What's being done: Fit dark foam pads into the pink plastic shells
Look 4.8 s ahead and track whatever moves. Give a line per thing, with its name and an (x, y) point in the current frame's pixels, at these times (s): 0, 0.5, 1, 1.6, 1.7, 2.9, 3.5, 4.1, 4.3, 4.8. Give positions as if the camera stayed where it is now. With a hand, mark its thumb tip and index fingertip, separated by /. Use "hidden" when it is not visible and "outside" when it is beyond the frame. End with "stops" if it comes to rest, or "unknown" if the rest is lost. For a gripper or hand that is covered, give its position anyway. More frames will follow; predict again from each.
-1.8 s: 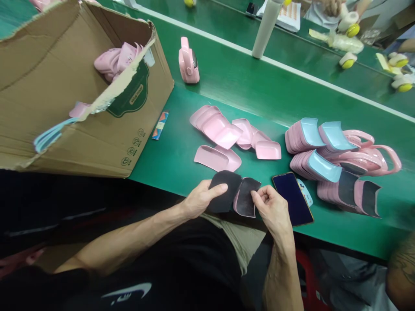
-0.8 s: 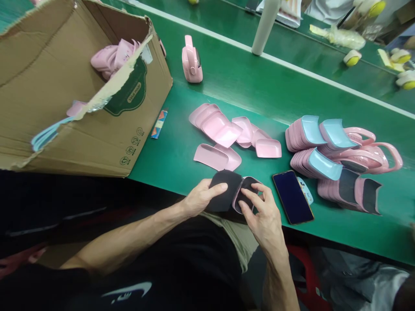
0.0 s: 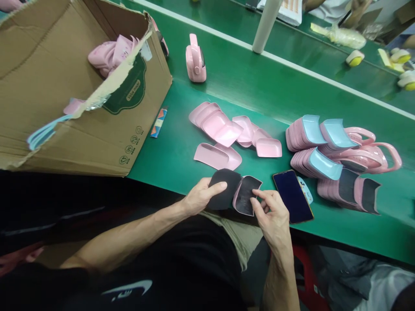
pink plastic shell: (268, 148) (268, 148) (267, 148) (248, 195) stops
dark foam pad: hidden hidden hidden hidden hidden (236, 195) (249, 196) stops
left hand: (229, 183)/(231, 188) (226, 183)/(229, 188) (226, 183)/(230, 186) (227, 182)/(230, 186) (227, 182)/(231, 186) (238, 193)/(239, 193) (228, 180)/(232, 183) (231, 189)/(235, 186) stops
right hand: (255, 199)/(253, 191) (263, 172)/(264, 164) (270, 155)/(266, 158) (254, 206)/(255, 214) (253, 207)/(253, 214) (243, 193)/(245, 201) (256, 189)/(258, 199) (255, 190)/(259, 200) (257, 192)/(261, 193) (247, 194)/(249, 188)

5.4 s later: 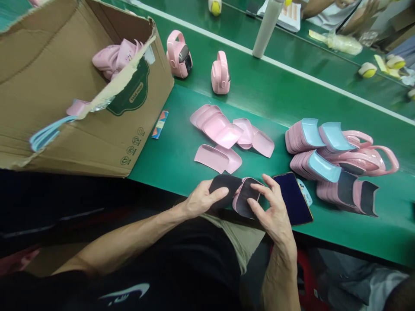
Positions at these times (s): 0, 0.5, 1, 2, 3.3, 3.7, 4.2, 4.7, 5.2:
dark foam pad: (247, 198) (248, 198) (248, 198) (247, 197) (246, 199) (245, 199) (246, 199) (245, 199) (237, 200)
right hand: (251, 198)/(251, 187) (248, 204)/(249, 191) (246, 207)/(248, 191) (252, 198)/(252, 188) (259, 185)/(256, 184) (258, 184)/(255, 183) (257, 184)/(256, 185) (252, 184)/(254, 182) (257, 155)/(257, 149)

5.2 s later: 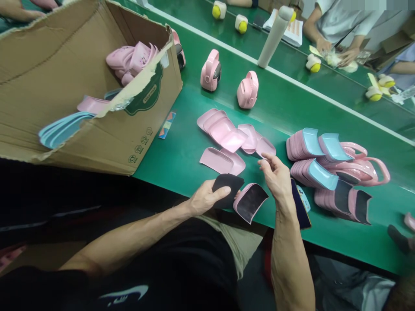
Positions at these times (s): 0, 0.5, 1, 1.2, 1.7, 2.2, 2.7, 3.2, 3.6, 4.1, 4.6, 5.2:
stack of dark foam pads: (227, 190) (226, 191) (227, 189) (228, 190) (227, 191) (226, 190) (232, 196) (234, 198) (229, 189) (231, 191) stops
pink plastic shell: (266, 148) (266, 148) (260, 196) (255, 201) (253, 203) stops
dark foam pad: hidden hidden hidden hidden hidden hidden (236, 198) (241, 203) (252, 204) stops
left hand: (231, 189)/(238, 188) (231, 189)/(237, 190) (231, 188)/(237, 189) (232, 188)/(237, 191) (232, 188)/(237, 192) (231, 187)/(237, 193) (241, 198)/(239, 193) (241, 197)/(241, 193) (234, 185)/(237, 187) (235, 189)/(239, 190) stops
right hand: (260, 160)/(260, 154) (266, 152)/(265, 156) (264, 210)/(264, 212) (257, 214)/(255, 216) (261, 206)/(262, 216) (259, 204)/(261, 218) (240, 199)/(245, 207) (247, 200)/(252, 213) (260, 199)/(266, 216) (258, 197)/(263, 210) (254, 197)/(262, 201) (261, 195)/(264, 206)

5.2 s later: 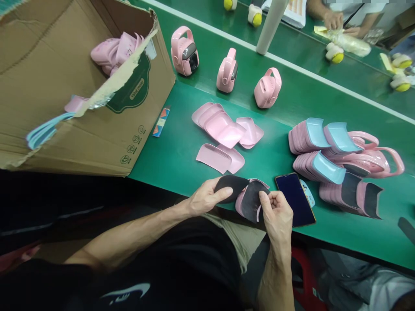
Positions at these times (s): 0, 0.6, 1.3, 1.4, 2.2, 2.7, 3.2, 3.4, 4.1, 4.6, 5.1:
right hand: (261, 192)/(265, 202) (261, 189)/(266, 197) (262, 185)/(268, 189) (261, 185)/(267, 185) (251, 185)/(260, 182) (256, 199)/(263, 188) (255, 205)/(265, 186) (253, 206)/(264, 186) (263, 213)/(255, 220) (251, 223)/(253, 221) (254, 219)/(252, 213)

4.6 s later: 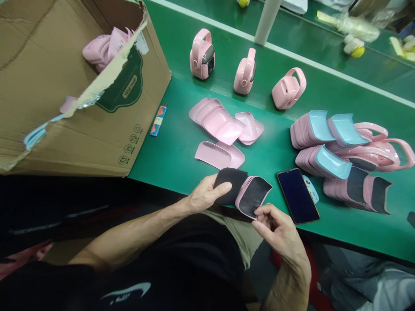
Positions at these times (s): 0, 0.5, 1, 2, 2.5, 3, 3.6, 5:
pink plastic shell: (213, 155) (213, 155) (213, 155) (213, 155) (213, 155) (213, 155) (211, 155) (252, 198)
left hand: (232, 184)/(237, 179) (232, 185)/(237, 178) (232, 184)/(237, 180) (232, 183)/(238, 180) (232, 184)/(238, 182) (230, 187)/(236, 182) (223, 184)/(234, 182) (232, 186)/(240, 188)
right hand: (252, 221)/(254, 218) (255, 216)/(253, 210) (254, 210)/(251, 195) (253, 206)/(250, 192) (254, 209)/(250, 194) (257, 188)/(254, 190) (227, 164)/(223, 166) (265, 178)/(265, 173)

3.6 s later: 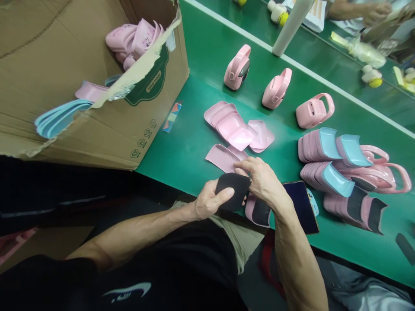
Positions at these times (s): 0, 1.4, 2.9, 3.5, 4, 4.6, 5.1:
stack of dark foam pads: (232, 191) (239, 192) (251, 201) (247, 200) (240, 189) (243, 194) (242, 194)
pink plastic shell: (223, 159) (264, 207) (280, 211) stops
dark foam pad: hidden hidden (254, 204) (257, 204) (261, 207) (268, 203) (264, 204)
left hand: (235, 190)/(243, 188) (243, 192)/(248, 195) (260, 203)/(257, 192) (257, 197)/(253, 194) (242, 180)/(241, 182) (248, 188)/(250, 186) (246, 187)/(249, 184)
right hand: (237, 169)/(232, 170) (274, 188)/(274, 182) (263, 205)/(263, 213) (264, 207)/(266, 220) (270, 203)/(274, 214) (273, 198)/(275, 207) (269, 197)/(275, 205)

